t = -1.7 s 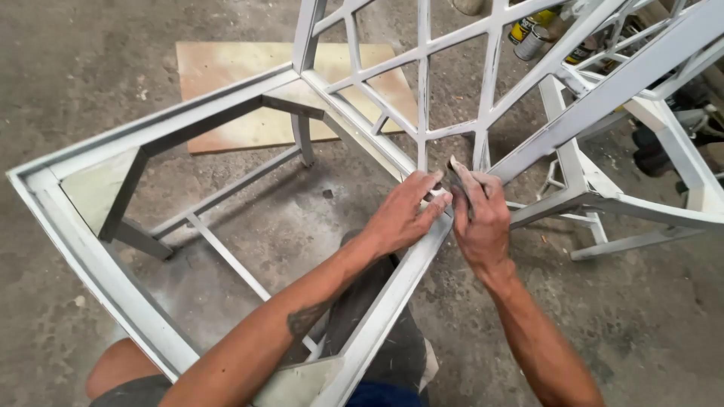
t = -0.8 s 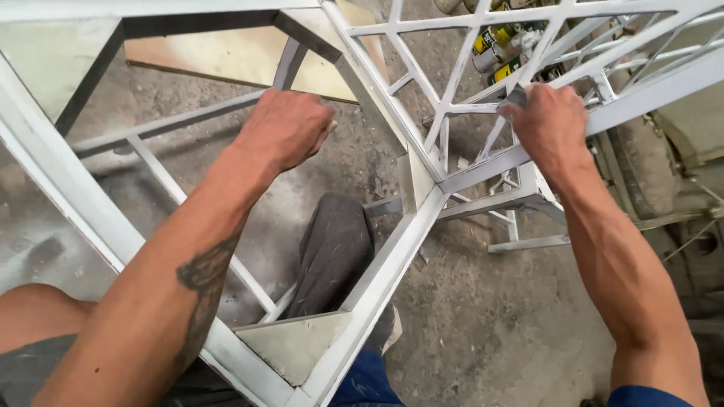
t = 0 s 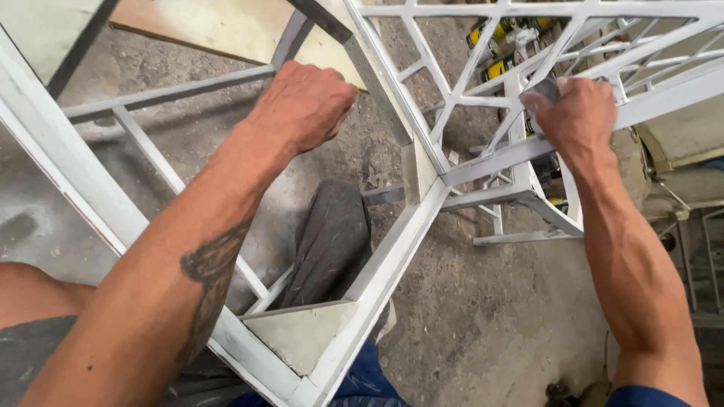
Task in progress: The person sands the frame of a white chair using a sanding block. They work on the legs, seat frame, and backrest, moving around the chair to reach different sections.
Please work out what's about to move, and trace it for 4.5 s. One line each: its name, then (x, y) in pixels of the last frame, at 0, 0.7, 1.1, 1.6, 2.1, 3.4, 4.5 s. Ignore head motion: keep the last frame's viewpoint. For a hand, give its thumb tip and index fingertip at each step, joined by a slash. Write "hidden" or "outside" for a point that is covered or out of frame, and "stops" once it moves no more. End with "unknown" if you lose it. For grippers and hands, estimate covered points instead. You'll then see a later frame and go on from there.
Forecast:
gray sanding block: (544, 92) (502, 118) (508, 112) (482, 146) (495, 134) (554, 105) (547, 92)
left hand: (331, 95)/(323, 126) (313, 86)/(317, 112) (311, 87)/(314, 111) (417, 138)/(399, 130) (511, 137)/(493, 139) (562, 115)/(550, 101) (569, 88)/(547, 89)
right hand: (529, 91)/(544, 109) (495, 137)/(521, 138) (509, 121)/(527, 131) (481, 149)/(481, 147) (612, 165)/(617, 169) outside (714, 71)/outside

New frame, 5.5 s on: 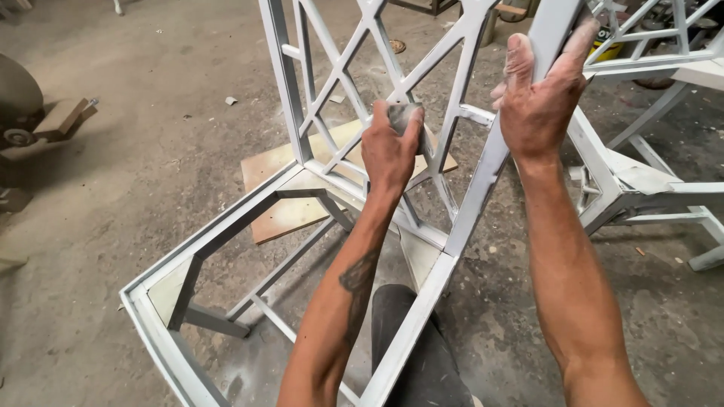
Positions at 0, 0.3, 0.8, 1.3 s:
gray sanding block: (406, 122) (403, 113) (410, 137) (404, 119)
left hand: (418, 110)/(398, 120) (415, 99)/(406, 112) (416, 118)/(410, 139) (399, 96)/(410, 116)
right hand: (520, 38)/(593, 12) (521, 39)/(592, 13) (519, 36)/(574, 9) (525, 38)/(593, 6)

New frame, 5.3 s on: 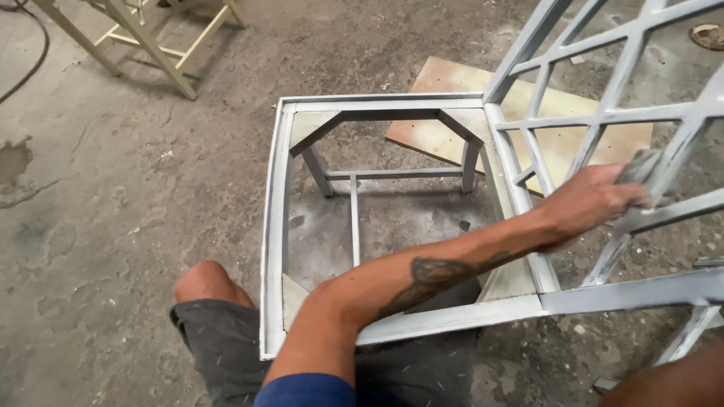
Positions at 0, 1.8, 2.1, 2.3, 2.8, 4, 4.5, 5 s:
gray sanding block: (639, 171) hidden (448, 61) (393, 51) (394, 66) (381, 105) (378, 146) (368, 168)
white lattice-back chair frame: hidden hidden hidden (510, 184) (491, 177) (455, 170) stops
left hand: (652, 197)/(659, 182) (630, 158)/(651, 157) (441, 68)/(448, 72) (386, 53)/(390, 61) (386, 68)/(388, 70) (374, 99)/(378, 109) (372, 147)/(368, 157) (360, 138)/(389, 155)

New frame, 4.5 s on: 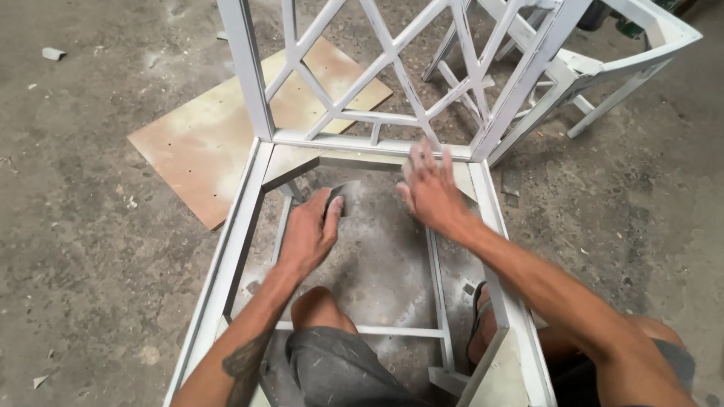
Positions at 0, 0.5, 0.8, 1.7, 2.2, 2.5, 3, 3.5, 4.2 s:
gray sanding block: (339, 196) (368, 213) (452, 112) (438, 115) (439, 112) (438, 115) (436, 107) (409, 115) (399, 111)
left hand: (341, 201)/(338, 214) (341, 202)/(353, 190) (257, 162)/(246, 165) (256, 170)/(253, 181) (255, 171)/(251, 180) (256, 172)/(253, 180) (256, 172)/(251, 178) stops
right hand: (395, 189)/(401, 163) (388, 201)/(387, 193) (438, 112)/(439, 124) (412, 116)/(440, 133) (415, 115)/(441, 139) (414, 117)/(439, 145) (411, 109)/(436, 135) (396, 128)/(427, 129) (388, 127)/(413, 127)

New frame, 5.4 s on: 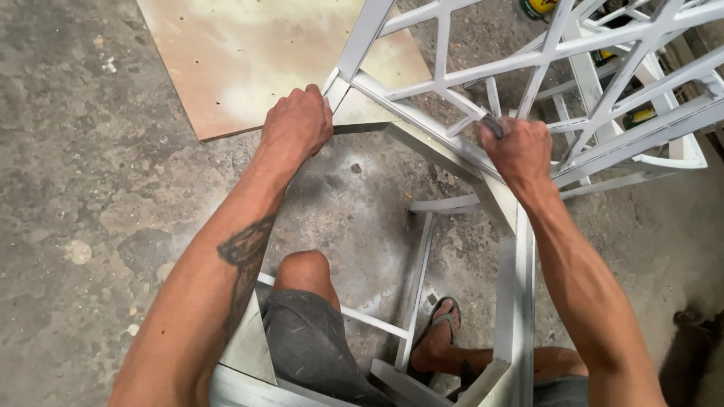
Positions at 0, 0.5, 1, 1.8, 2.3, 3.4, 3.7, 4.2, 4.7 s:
gray sanding block: (491, 127) (497, 126) (476, 123) (460, 129) (475, 131) (461, 146) (471, 167) (475, 141) (469, 144)
right hand: (477, 131)/(494, 142) (472, 121)/(496, 143) (456, 129)/(477, 140) (445, 123)/(464, 145) (455, 136)/(473, 148) (467, 161)/(457, 141) (464, 166)/(460, 161) (467, 137)/(468, 143) (461, 136)/(465, 141)

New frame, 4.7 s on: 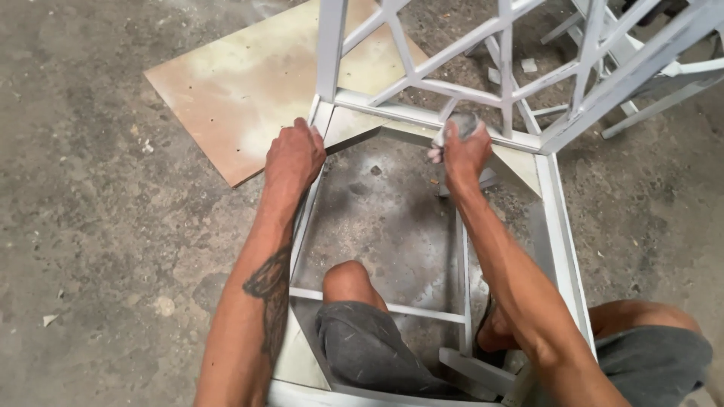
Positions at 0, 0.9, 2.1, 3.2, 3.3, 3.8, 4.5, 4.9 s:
gray sanding block: (462, 124) (459, 125) (540, 157) (515, 132) (510, 126) (515, 130) (519, 127) (521, 135)
left hand: (318, 135)/(308, 140) (314, 129)/(306, 135) (316, 135)/(302, 140) (297, 143)/(311, 143) (298, 141)/(313, 144) stops
right hand: (451, 119)/(457, 122) (453, 118)/(463, 122) (522, 164)/(533, 157) (503, 129)/(521, 131) (500, 126)/(516, 130) (503, 131)/(524, 132) (504, 128)/(530, 128) (506, 134)/(529, 137)

